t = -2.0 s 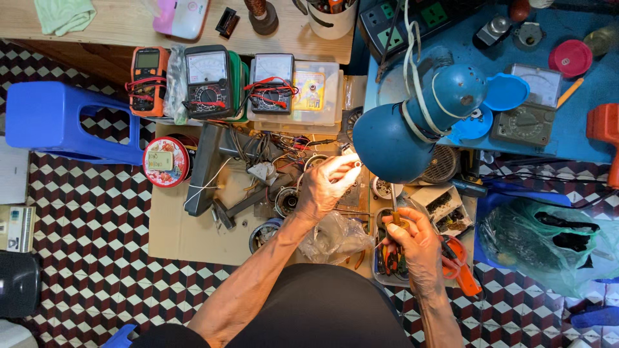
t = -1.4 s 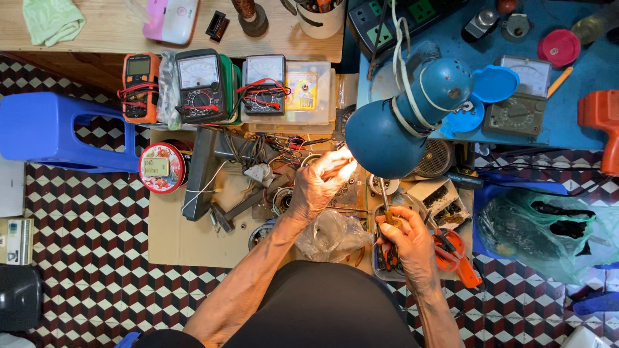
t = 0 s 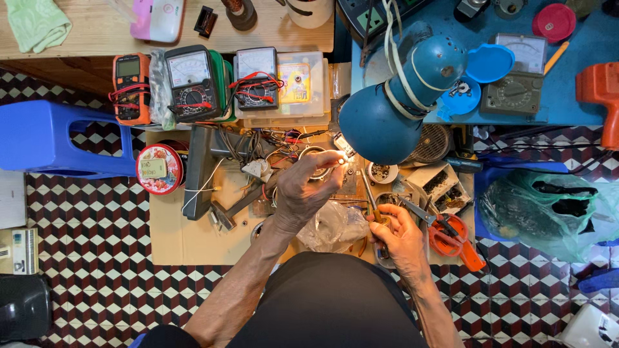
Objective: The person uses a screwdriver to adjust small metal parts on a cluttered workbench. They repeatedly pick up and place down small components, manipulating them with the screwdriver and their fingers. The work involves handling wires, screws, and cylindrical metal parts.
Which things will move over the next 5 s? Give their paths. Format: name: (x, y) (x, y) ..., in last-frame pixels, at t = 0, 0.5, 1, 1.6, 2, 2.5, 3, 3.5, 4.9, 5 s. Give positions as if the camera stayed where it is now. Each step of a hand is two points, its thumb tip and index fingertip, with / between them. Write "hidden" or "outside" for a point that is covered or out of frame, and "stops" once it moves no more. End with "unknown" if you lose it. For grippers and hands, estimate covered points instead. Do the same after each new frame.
metal motor rotor with long shaft: (379, 218) (377, 218) (378, 217) (369, 213) (370, 211) (366, 205) (367, 208) (361, 202) stops
small metal bushing: (341, 161) (341, 161) (343, 155) (334, 165) (337, 169) (355, 194) (356, 195) (350, 188) stops
left hand: (340, 169)/(337, 160) (341, 170)/(338, 157) (337, 167)/(335, 153) (326, 166)/(335, 163) (333, 169)/(336, 165) (350, 196)/(360, 191) (350, 198)/(355, 193) (339, 187)/(351, 191) stops
right hand: (374, 224)/(376, 209) (373, 225)/(376, 210) (374, 226)/(379, 209) (360, 223)/(369, 202) (359, 220)/(370, 199) (357, 214)/(367, 196) (353, 215)/(367, 193) (355, 209)/(361, 191) (345, 209)/(357, 189) (344, 209)/(356, 189)

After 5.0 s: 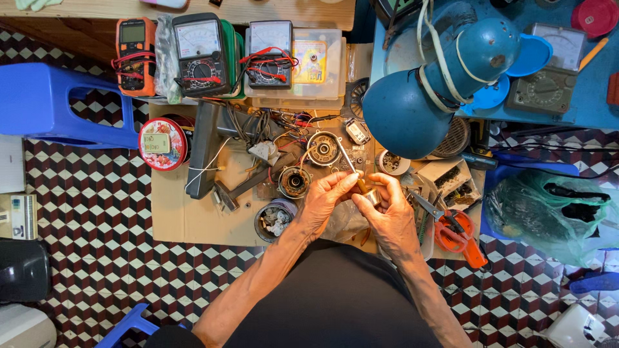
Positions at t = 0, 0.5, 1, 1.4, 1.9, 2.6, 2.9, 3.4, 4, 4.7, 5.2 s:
metal motor rotor with long shaft: (368, 192) (369, 193) (369, 194) (369, 194) (375, 186) (388, 177) stops
left hand: (351, 179)/(361, 177) (352, 180)/(361, 175) (351, 180)/(360, 178) (351, 180)/(359, 176) (353, 177)/(361, 175) (355, 191)/(355, 173) (362, 184)/(361, 172) stops
right hand: (355, 199)/(368, 179) (356, 199)/(369, 178) (356, 200)/(368, 179) (356, 200)/(369, 179) (371, 188)/(378, 174) (396, 177)/(393, 168) (396, 170)/(389, 166) (388, 172)/(382, 167) stops

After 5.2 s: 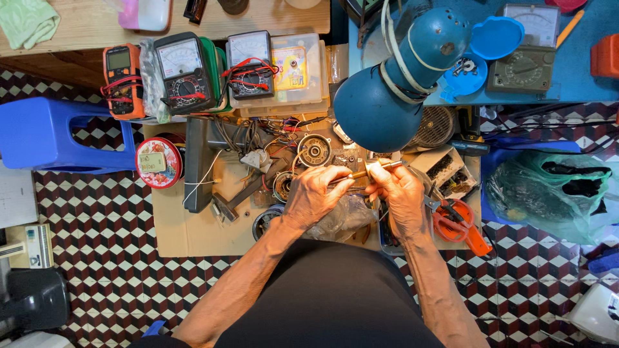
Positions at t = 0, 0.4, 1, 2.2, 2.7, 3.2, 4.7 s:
metal motor rotor with long shaft: (372, 171) (372, 172) (372, 171) (373, 171) (373, 179) (364, 182) (372, 191)
small metal bushing: (350, 176) (351, 176) (351, 176) (352, 175) (352, 187) (345, 191) (349, 197)
left hand: (350, 182)/(347, 173) (350, 182)/(348, 173) (349, 182)/(349, 171) (352, 181)/(350, 171) (351, 193)/(347, 183) (343, 198)/(342, 191) (349, 204)/(348, 194)
right hand: (377, 169)/(371, 163) (378, 169)/(372, 163) (377, 170)/(372, 164) (379, 168)/(374, 163) (379, 177)/(374, 172) (372, 181)/(367, 175) (380, 188)/(374, 185)

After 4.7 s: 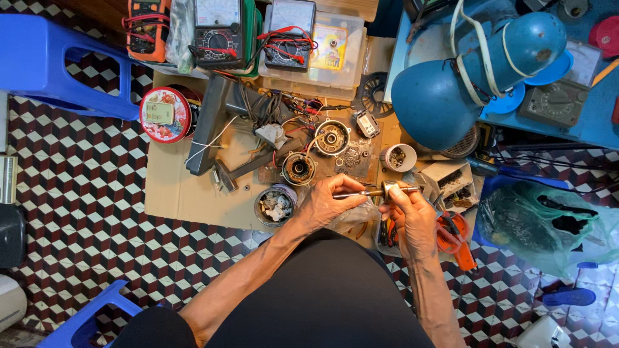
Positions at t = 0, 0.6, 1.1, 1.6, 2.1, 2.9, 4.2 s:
metal motor rotor with long shaft: (388, 191) (387, 190) (392, 186) (421, 178) (372, 181) (365, 183) (365, 183)
small metal bushing: (365, 193) (364, 193) (361, 195) (333, 199) (352, 157) (351, 167) (355, 167)
left hand: (364, 199)/(363, 190) (361, 199)/(362, 190) (359, 201)/(359, 193) (332, 203)/(331, 195) (344, 159)/(356, 151) (343, 170)/(352, 164) (350, 170)/(357, 167)
right hand: (396, 191)/(390, 187) (395, 190)/(388, 186) (396, 183)/(390, 179) (429, 176)/(420, 168) (364, 191)/(375, 165) (359, 191)/(368, 172) (358, 192)/(369, 172)

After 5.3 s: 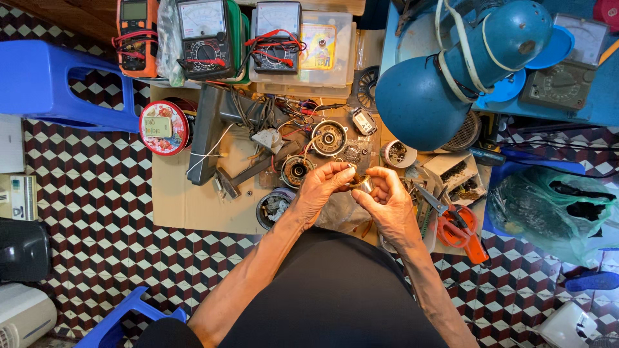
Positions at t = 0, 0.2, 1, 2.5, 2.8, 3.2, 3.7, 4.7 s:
metal motor rotor with long shaft: (364, 184) (364, 184) (364, 184) (368, 186) (373, 186) (380, 188) (375, 193) (394, 234)
small metal bushing: (352, 169) (352, 168) (354, 169) (341, 153) (336, 149) (339, 155) hidden hidden
left hand: (348, 172)/(353, 169) (348, 172)/(354, 170) (349, 174)/(355, 169) (330, 153)/(342, 153) (329, 148)/(342, 153) (332, 157)/(338, 155) (231, 191)/(237, 191) (254, 181)/(250, 174)
right hand: (355, 194)/(366, 172) (355, 194)/(366, 172) (356, 195)/(367, 173) (362, 196)/(373, 174) (367, 195)/(378, 174) (376, 195)/(386, 176) (373, 197)/(381, 179) (391, 238)/(406, 220)

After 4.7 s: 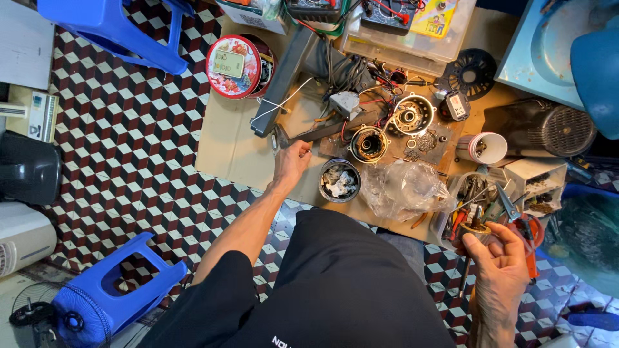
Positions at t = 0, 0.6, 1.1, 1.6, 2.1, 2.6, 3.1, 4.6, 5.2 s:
metal motor rotor with long shaft: (474, 235) (468, 238) (476, 239) (477, 252) (476, 252) (474, 248) (472, 246) (463, 231) (487, 189)
clear plastic bag of parts: (404, 189) (404, 189) (415, 202) (400, 200) (403, 198) (405, 198) (408, 199) (412, 197) (427, 201)
left hand: (314, 150)/(311, 142) (317, 151)/(316, 139) (400, 203)/(404, 203) (366, 197)/(365, 196) (370, 189)/(371, 191) (368, 192)/(374, 191) (384, 180)/(382, 185) (385, 186)/(386, 185) (450, 133)/(461, 133)
right hand: (472, 238)/(490, 222) (463, 244)/(482, 230) (473, 246)/(490, 232) (473, 257)/(489, 242) (472, 258)/(488, 243) (471, 254)/(487, 238) (471, 252)/(486, 235) (460, 238)/(475, 223) (484, 191)/(498, 175)

